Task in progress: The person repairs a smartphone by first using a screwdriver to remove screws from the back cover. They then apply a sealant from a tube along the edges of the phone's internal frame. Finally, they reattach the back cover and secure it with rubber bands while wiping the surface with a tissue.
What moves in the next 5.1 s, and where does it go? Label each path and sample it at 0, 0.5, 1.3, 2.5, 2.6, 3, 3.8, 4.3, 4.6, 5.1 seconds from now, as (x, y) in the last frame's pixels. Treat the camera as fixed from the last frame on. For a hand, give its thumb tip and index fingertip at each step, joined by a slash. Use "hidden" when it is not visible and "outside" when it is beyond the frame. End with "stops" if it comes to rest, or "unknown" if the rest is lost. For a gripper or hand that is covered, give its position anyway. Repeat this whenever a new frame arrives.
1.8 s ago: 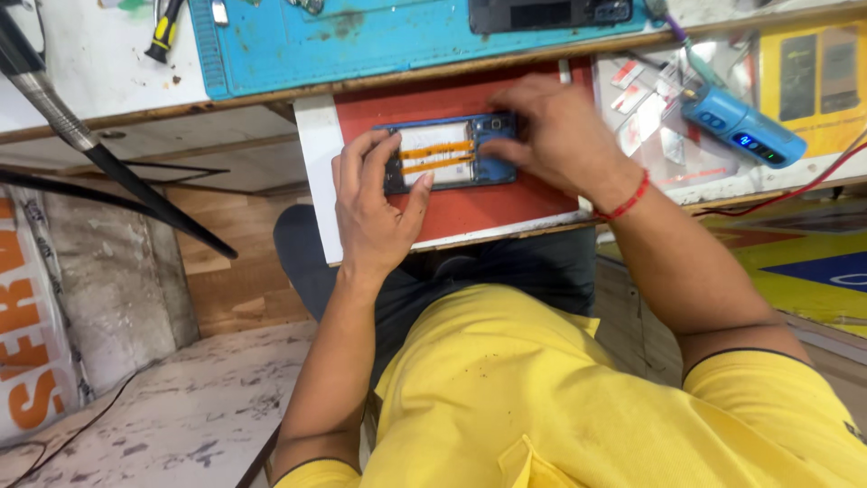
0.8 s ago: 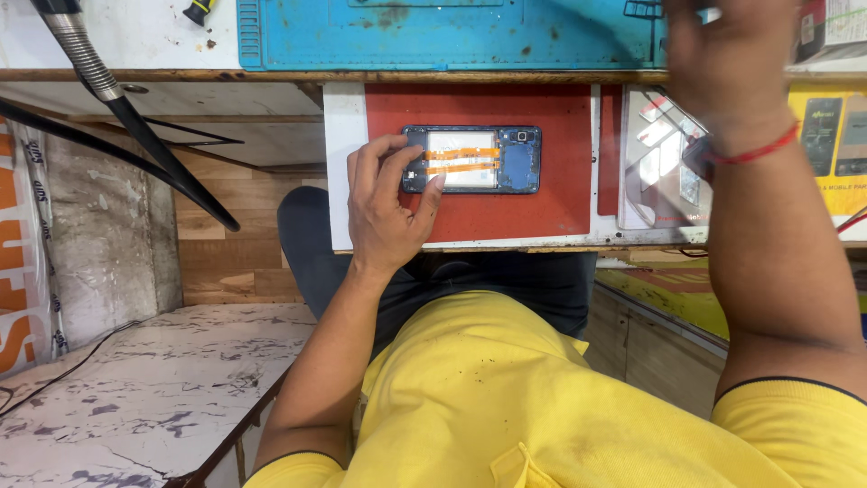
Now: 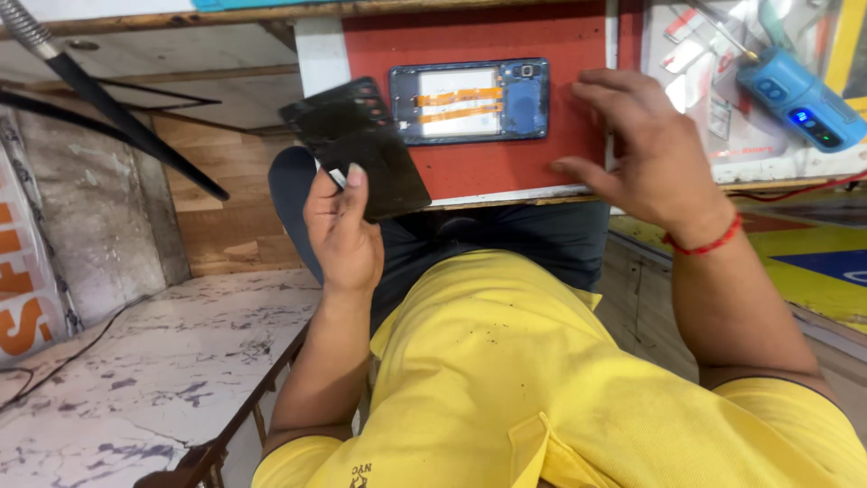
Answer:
black phone back cover: (358, 149) (355, 171) (275, 172) (295, 181) (285, 178) (311, 171) (398, 133) (353, 129) (346, 121) (348, 122)
blue electric screwdriver: (799, 102) (780, 104) (333, 235) (359, 183) (352, 211) (389, 218) (515, 204) (519, 221) (495, 256) (459, 292)
left hand: (364, 171)/(366, 142) (358, 209)/(357, 170) (294, 204)/(285, 178) (292, 219)/(287, 185) (284, 216)/(279, 182) (305, 201)/(302, 170) (392, 159)/(393, 133) (325, 142)/(371, 101) (308, 130)/(369, 106) (304, 134)/(367, 97)
right hand: (565, 160)/(586, 81) (762, 118)/(778, 85) (401, 167)/(385, 136) (430, 144)/(407, 108) (431, 169)/(405, 133) (463, 182)/(435, 149) (548, 193)/(537, 153) (545, 204)/(537, 164) (517, 230)/(519, 194) (487, 258)/(484, 222)

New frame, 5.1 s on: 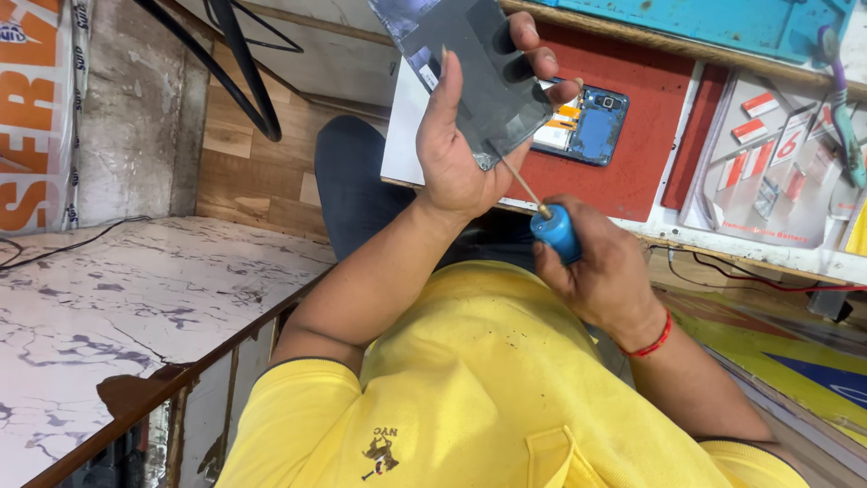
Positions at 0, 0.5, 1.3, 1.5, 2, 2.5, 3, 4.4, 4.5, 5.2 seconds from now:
black phone back cover: (471, 65) (478, 74) (543, 163) (535, 166) (535, 175) (537, 176) (549, 181) (536, 167) (537, 165) (542, 182)
blue electric screwdriver: (557, 233) (547, 247) (611, 171) (600, 189) (608, 199) (578, 231) (616, 194) (583, 200) (579, 204) (609, 193)
left hand: (440, 56)/(512, 39) (403, 70)/(514, 43) (512, 167)/(561, 141) (475, 156)/(556, 148) (461, 150)/(558, 162) (452, 147)/(566, 157) (514, 170)/(568, 174) (535, 185)/(549, 169) (539, 180)/(547, 175) (536, 177)/(557, 144)
right hand: (542, 239)/(550, 204) (530, 254)/(537, 217) (601, 179)/(612, 133) (590, 199)/(602, 154) (595, 204)/(608, 162) (564, 243)/(577, 192) (593, 202)/(612, 161) (571, 214)/(583, 167) (567, 221)/(578, 171) (591, 203)/(610, 160)

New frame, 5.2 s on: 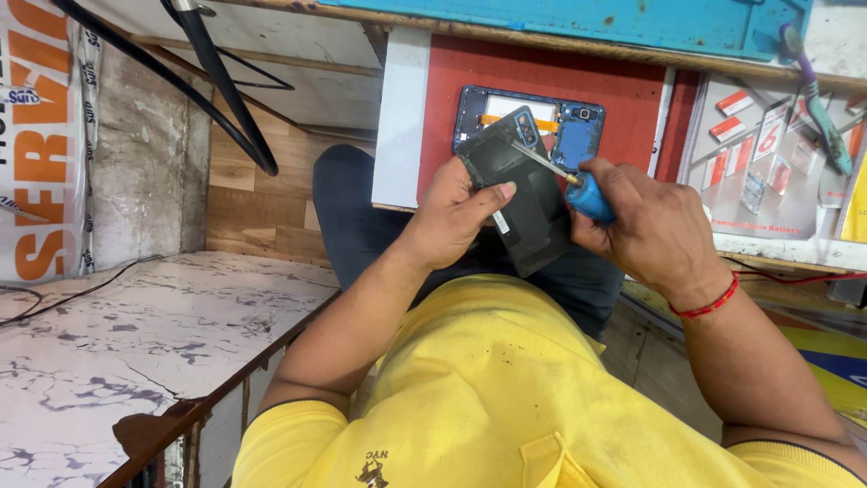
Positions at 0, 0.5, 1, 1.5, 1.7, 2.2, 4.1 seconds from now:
black phone back cover: (520, 192) (524, 222) (524, 213) (524, 205) (516, 204) (486, 193) (566, 30)
blue electric screwdriver: (589, 198) (599, 190) (602, 188) (609, 190) (624, 186) (633, 191) (808, 185)
left hand: (513, 189)/(532, 155) (518, 215)/(543, 186) (515, 204)/(536, 173) (514, 196)/(534, 171) (508, 191)/(542, 153) (490, 131)/(507, 134) unknown
right hand: (573, 209)/(586, 165) (581, 208)/(587, 160) (586, 210)/(592, 159) (595, 205)/(600, 164) (605, 198)/(613, 155) (613, 203)/(621, 160) (680, 174)/(699, 172)

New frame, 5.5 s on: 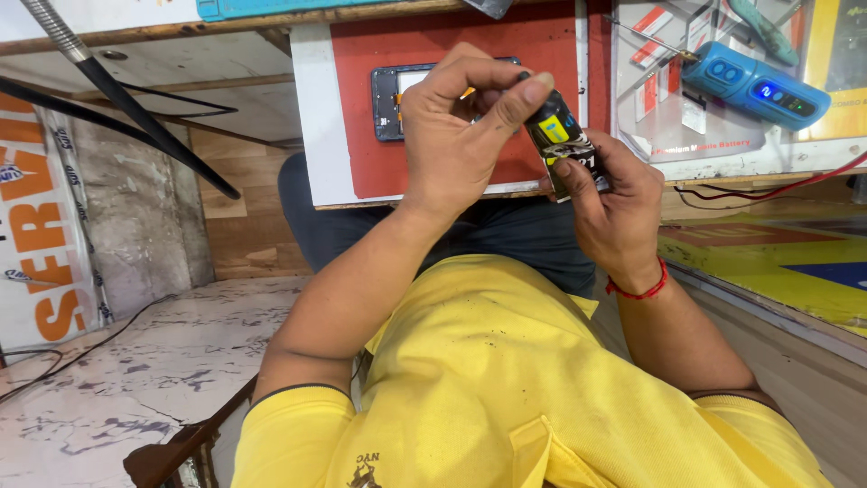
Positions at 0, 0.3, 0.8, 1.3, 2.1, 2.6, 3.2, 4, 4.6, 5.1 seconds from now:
black and yellow sealant tube: (562, 140) (581, 132) (585, 124) (581, 126) (590, 86) (525, 86) (534, 95) (410, 114) (393, 108) (343, 150)
small black tube cap: (523, 79) (547, 67) (539, 48) hidden hidden (552, 115) hidden hidden hidden hidden
left hand: (542, 87)/(529, 85) (560, 74)/(559, 70) (577, 44)/(556, 53) (484, 20)/(484, 49) (538, 129)/(551, 128) (547, 107)/(557, 95) (555, 125)/(567, 112) (411, 166)/(419, 151) (339, 154)/(350, 145) (374, 172)/(361, 177)
right hand: (561, 159)/(560, 137) (573, 151)/(577, 128) (583, 143)/(588, 119) (582, 145)/(586, 119) (583, 109)/(586, 87) (573, 132)/(593, 106) (569, 145)/(588, 123) (451, 154)/(448, 131) (397, 153)/(395, 149) (377, 175)/(371, 160)

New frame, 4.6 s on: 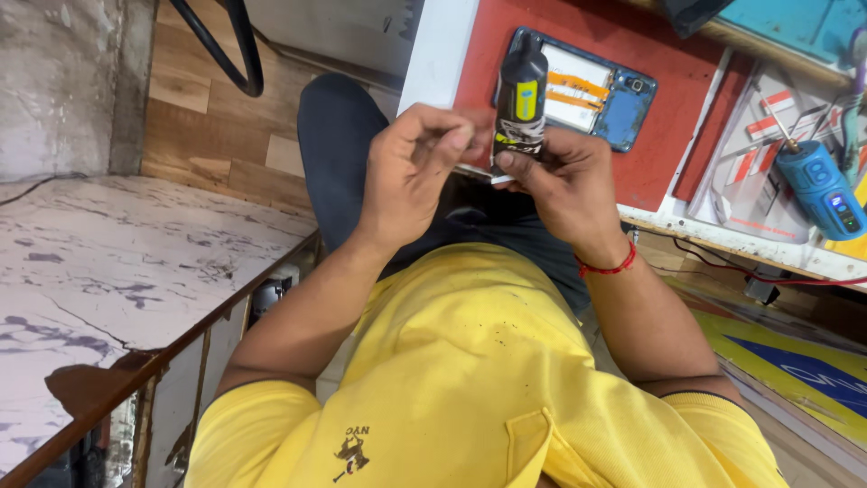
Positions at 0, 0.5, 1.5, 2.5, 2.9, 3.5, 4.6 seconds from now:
black and yellow sealant tube: (520, 106) (450, 127) (549, 109) (564, 74) (560, 64) (546, 64) (547, 75)
left hand: (465, 138)/(474, 130) (478, 167)/(456, 164) (535, 188)/(537, 167) (449, 191)/(450, 193) (367, 117)/(369, 119) (486, 125)/(494, 12) (492, 127)/(493, 21)
right hand: (503, 154)/(499, 147) (472, 168)/(474, 150) (565, 189)/(573, 171) (552, 87)/(569, 45) (554, 79)/(569, 50) (544, 79)/(553, 51) (554, 87)/(556, 64)

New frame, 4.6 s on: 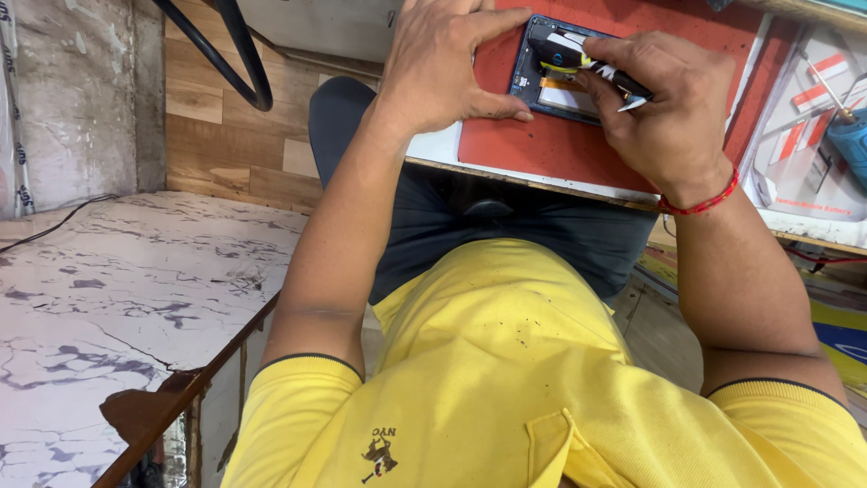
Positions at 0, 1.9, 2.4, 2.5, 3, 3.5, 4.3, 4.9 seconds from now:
black and yellow sealant tube: (585, 65) (571, 99) (574, 107) (576, 108) (605, 118) (605, 148) (555, 357) (561, 165)
right hand: (593, 77)/(597, 53) (579, 109)/(579, 89) (581, 117)/(580, 98) (585, 118)/(584, 99) (614, 127)/(614, 106) (587, 154)/(595, 126) (556, 365)/(556, 342) (560, 174)/(563, 143)

